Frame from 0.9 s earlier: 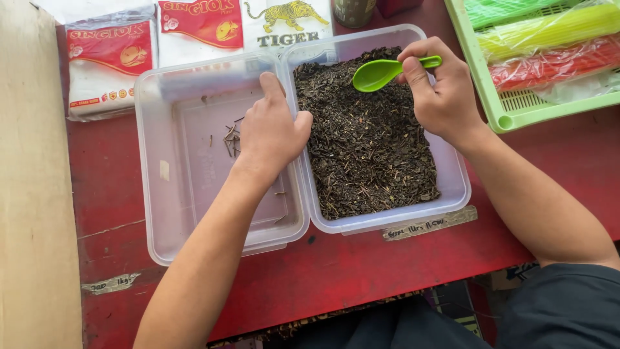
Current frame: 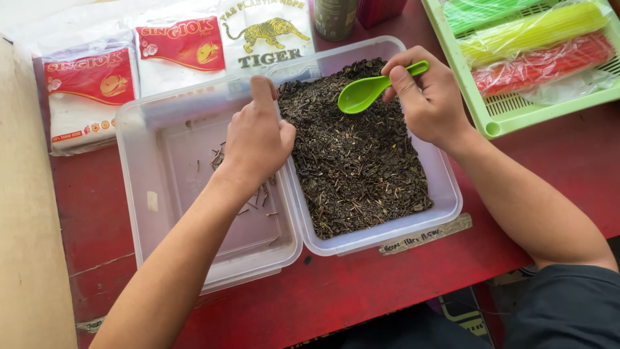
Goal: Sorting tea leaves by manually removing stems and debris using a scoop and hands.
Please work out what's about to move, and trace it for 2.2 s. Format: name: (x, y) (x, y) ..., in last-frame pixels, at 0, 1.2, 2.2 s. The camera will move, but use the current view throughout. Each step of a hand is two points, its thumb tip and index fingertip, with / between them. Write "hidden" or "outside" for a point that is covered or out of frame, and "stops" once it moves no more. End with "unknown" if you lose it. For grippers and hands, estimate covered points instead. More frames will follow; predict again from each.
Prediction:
left hand: (275, 124)/(270, 101) (287, 134)/(289, 130) (306, 145)/(296, 134)
right hand: (394, 68)/(386, 73) (355, 123)/(351, 123) (376, 103)/(369, 111)

